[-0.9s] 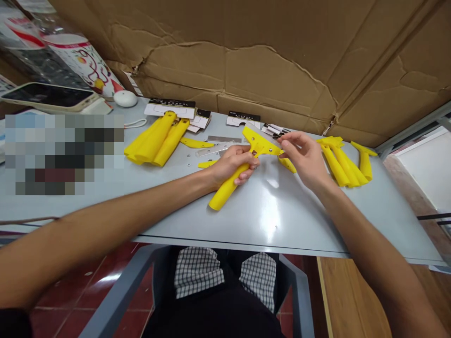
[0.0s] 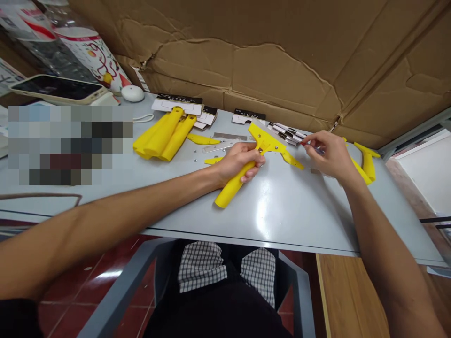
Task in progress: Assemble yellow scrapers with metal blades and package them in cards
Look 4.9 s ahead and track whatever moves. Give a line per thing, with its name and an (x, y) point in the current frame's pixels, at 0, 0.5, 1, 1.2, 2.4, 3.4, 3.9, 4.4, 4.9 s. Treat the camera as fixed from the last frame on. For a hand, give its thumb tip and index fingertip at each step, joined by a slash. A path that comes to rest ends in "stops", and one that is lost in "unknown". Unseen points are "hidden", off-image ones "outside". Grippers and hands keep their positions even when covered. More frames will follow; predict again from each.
purple-handled screwdriver: (310, 145) (306, 153) (307, 154) (307, 155) (304, 161) (304, 155) stops
right hand: (306, 148)/(301, 146) (302, 156)/(297, 155) (301, 156)/(295, 155) (299, 157)/(293, 156) (300, 162)/(287, 160) (299, 155)/(295, 153) (301, 154)/(303, 158) (298, 154)/(305, 155) (306, 145)/(311, 156)

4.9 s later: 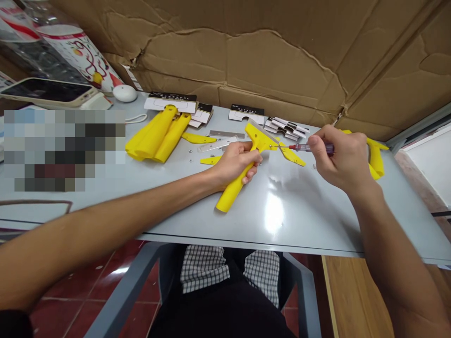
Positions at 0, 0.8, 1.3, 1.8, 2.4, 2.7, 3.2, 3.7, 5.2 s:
right hand: (307, 139)/(313, 151) (302, 144)/(307, 149) (305, 140)/(316, 152) (306, 139)/(315, 149) (303, 146)/(311, 149) (307, 149)/(303, 155) (302, 152)/(305, 150) (299, 156)/(289, 155) (301, 145)/(294, 146)

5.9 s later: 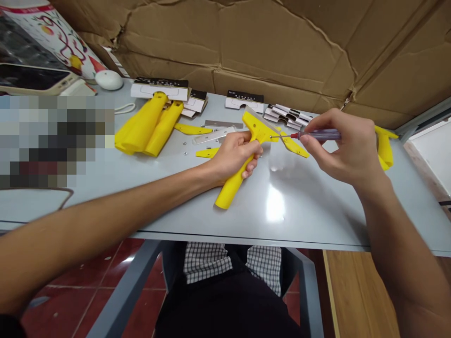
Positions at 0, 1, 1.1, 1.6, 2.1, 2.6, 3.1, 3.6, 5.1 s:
yellow scraper with metal blade: (247, 159) (246, 160) (247, 159) (247, 159) (247, 160) (247, 161) (247, 162) (249, 158) (239, 142)
left hand: (264, 152)/(257, 151) (264, 153)/(257, 153) (264, 154)/(256, 153) (265, 154)/(256, 153) (265, 154)/(257, 154) (267, 157)/(258, 153) (267, 158)/(258, 153) (266, 152)/(259, 150) (256, 139)/(249, 135)
right hand: (303, 139)/(306, 137) (301, 137)/(305, 142) (298, 138)/(306, 141) (304, 135)/(313, 139) (307, 132)/(316, 144) (306, 130)/(316, 144) (305, 132)/(314, 141) (311, 129)/(314, 137) (302, 137)/(304, 137)

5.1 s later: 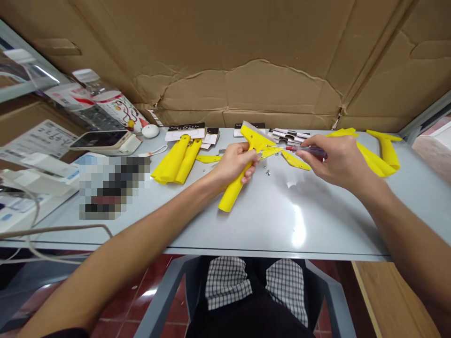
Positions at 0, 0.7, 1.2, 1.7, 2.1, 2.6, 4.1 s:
purple-handled screwdriver: (304, 150) (303, 156) (302, 156) (300, 155) (300, 158) (302, 161) (296, 168)
left hand: (261, 160)/(255, 158) (264, 168)/(260, 165) (265, 167)/(263, 164) (264, 168)/(261, 164) (265, 169)/(261, 166) (266, 168)/(261, 167) (263, 159)/(255, 122)
right hand: (299, 153)/(302, 153) (296, 157)/(295, 160) (294, 156)/(296, 158) (294, 159)/(294, 159) (294, 159)/(296, 167) (293, 161)/(297, 161) (288, 172)/(282, 171)

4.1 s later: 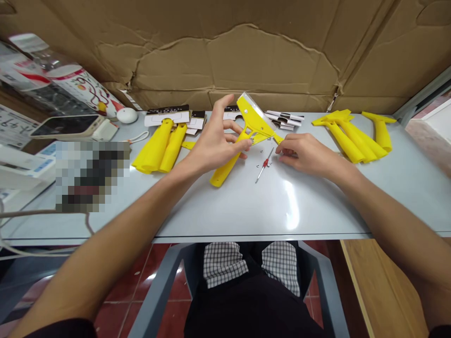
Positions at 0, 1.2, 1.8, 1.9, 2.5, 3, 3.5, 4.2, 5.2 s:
purple-handled screwdriver: (289, 153) (285, 143) (297, 143) (297, 143) (282, 151) (304, 130) (299, 135) stops
screwdriver shaft with red collar: (265, 164) (265, 144) (261, 141) (261, 141) (267, 150) hidden hidden hidden hidden
left hand: (254, 143)/(244, 102) (253, 144)/(255, 153) (249, 143)/(251, 154) (250, 143)/(251, 154) (259, 152)/(261, 156) (254, 134)/(251, 123) (259, 138)/(258, 145) (260, 139)/(259, 150) (260, 142)/(257, 149)
right hand: (281, 157)/(274, 156) (279, 149)/(277, 146) (291, 148)/(290, 147) (291, 147)/(291, 147) (275, 155)/(265, 151) (296, 129)/(290, 134) (293, 135)/(283, 136) (291, 136)/(284, 138) (287, 138)/(279, 139)

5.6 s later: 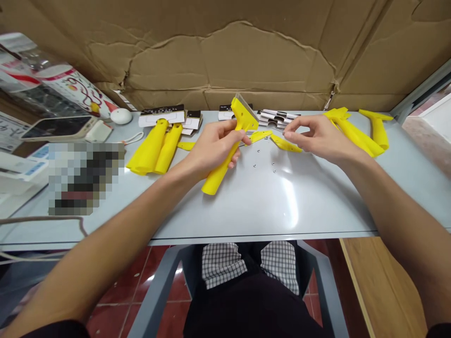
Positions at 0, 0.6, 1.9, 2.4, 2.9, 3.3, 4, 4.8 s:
yellow scraper with metal blade: (233, 146) (227, 141) (232, 147) (230, 144) (217, 131) (224, 138) (239, 148) (239, 149)
purple-handled screwdriver: (297, 134) (299, 136) hidden (298, 154) hidden hidden hidden hidden
left hand: (248, 134)/(247, 140) (242, 128)/(246, 133) (250, 137)/(240, 125) (250, 132)/(239, 125) (238, 115)/(225, 116) (245, 134)/(230, 121) (260, 145)/(243, 141) (259, 143)/(246, 138)
right hand: (282, 135)/(286, 140) (284, 142)/(288, 149) unknown

